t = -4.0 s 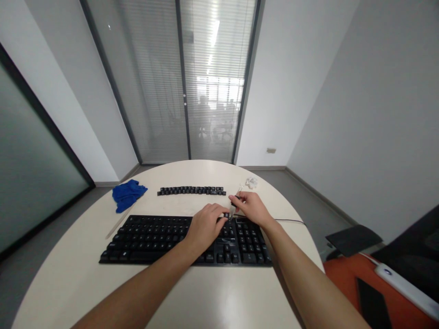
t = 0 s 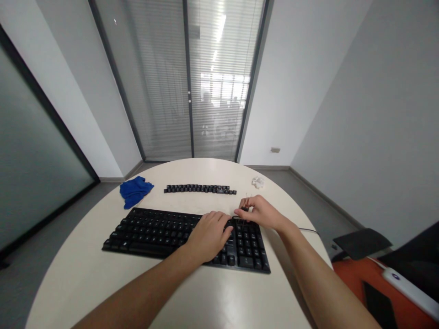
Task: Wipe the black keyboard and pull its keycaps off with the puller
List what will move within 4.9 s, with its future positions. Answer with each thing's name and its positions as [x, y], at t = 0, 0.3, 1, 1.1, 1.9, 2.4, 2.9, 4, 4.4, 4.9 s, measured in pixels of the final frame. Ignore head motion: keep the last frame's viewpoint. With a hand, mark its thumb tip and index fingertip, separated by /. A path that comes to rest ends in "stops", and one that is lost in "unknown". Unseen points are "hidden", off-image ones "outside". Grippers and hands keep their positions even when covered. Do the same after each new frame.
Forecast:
wire keycap puller with black handle: [244, 207] [248, 208] [241, 208] [241, 208] [239, 207] [240, 207] [244, 198] [250, 193] [248, 193] [252, 190]
black keycap: hidden hidden hidden hidden hidden [235, 220] [225, 211] [241, 194] stops
left hand: [232, 227]/[233, 222] [233, 228]/[236, 222] [230, 229]/[232, 222] [230, 229]/[232, 219] [229, 230]/[234, 224] [229, 229]/[234, 227] [223, 210]/[222, 208] [225, 222]/[227, 214] [228, 226]/[231, 220] [237, 236]/[238, 220]
right hand: [235, 212]/[242, 218] [237, 210]/[244, 218] [231, 211]/[232, 216] [230, 211]/[231, 217] [231, 208]/[235, 217] [229, 207]/[236, 218] [237, 197]/[231, 202] [243, 195]/[244, 193] [242, 194]/[243, 192] [245, 186]/[243, 186]

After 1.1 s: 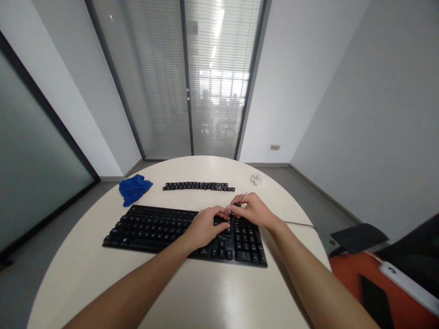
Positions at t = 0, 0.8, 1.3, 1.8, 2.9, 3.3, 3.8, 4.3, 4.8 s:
wire keycap puller with black handle: [239, 204] [237, 203] [238, 203] [242, 194] [248, 189] [247, 189] [250, 186] [248, 195] [246, 204]
black keycap: hidden hidden [232, 215] [222, 207] [239, 190] stops
left hand: [228, 225]/[230, 215] [226, 226]/[232, 220] [227, 224]/[232, 222] [220, 206]/[220, 204] [223, 217]/[225, 210] [226, 222]/[229, 216] [235, 231]/[236, 216] [233, 226]/[230, 215] [232, 226]/[230, 215]
right hand: [228, 207]/[229, 212] [228, 204]/[233, 213] [227, 203]/[234, 213] [234, 193]/[229, 198] [242, 191]/[242, 190] [241, 190]/[242, 189] [243, 182]/[242, 183] [236, 195]/[239, 202] [233, 212]/[235, 215]

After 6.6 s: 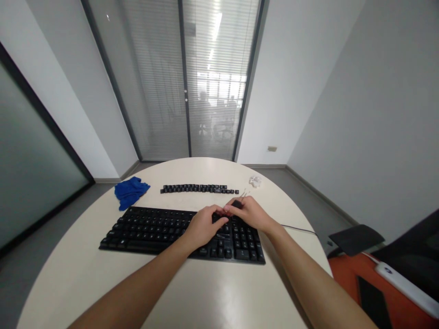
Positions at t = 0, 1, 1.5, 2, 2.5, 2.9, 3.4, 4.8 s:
wire keycap puller with black handle: [237, 203] [236, 202] [238, 200] [235, 207] [244, 203] [240, 210] [235, 214] [247, 196]
black keycap: hidden hidden [225, 213] [219, 207] [227, 215] [224, 215] [220, 216] [241, 192]
left hand: [227, 218]/[227, 213] [224, 220]/[228, 216] [224, 216]/[225, 212] [222, 210]/[218, 207] [224, 215]/[222, 209] [211, 211]/[216, 208] [214, 212]/[216, 207] [222, 215]/[223, 214]
right hand: [225, 206]/[224, 213] [224, 205]/[225, 213] [227, 198]/[227, 206] [226, 208]/[219, 204] [229, 206]/[228, 206] [227, 214]/[224, 213] [223, 217]/[219, 214] [244, 194]/[241, 190]

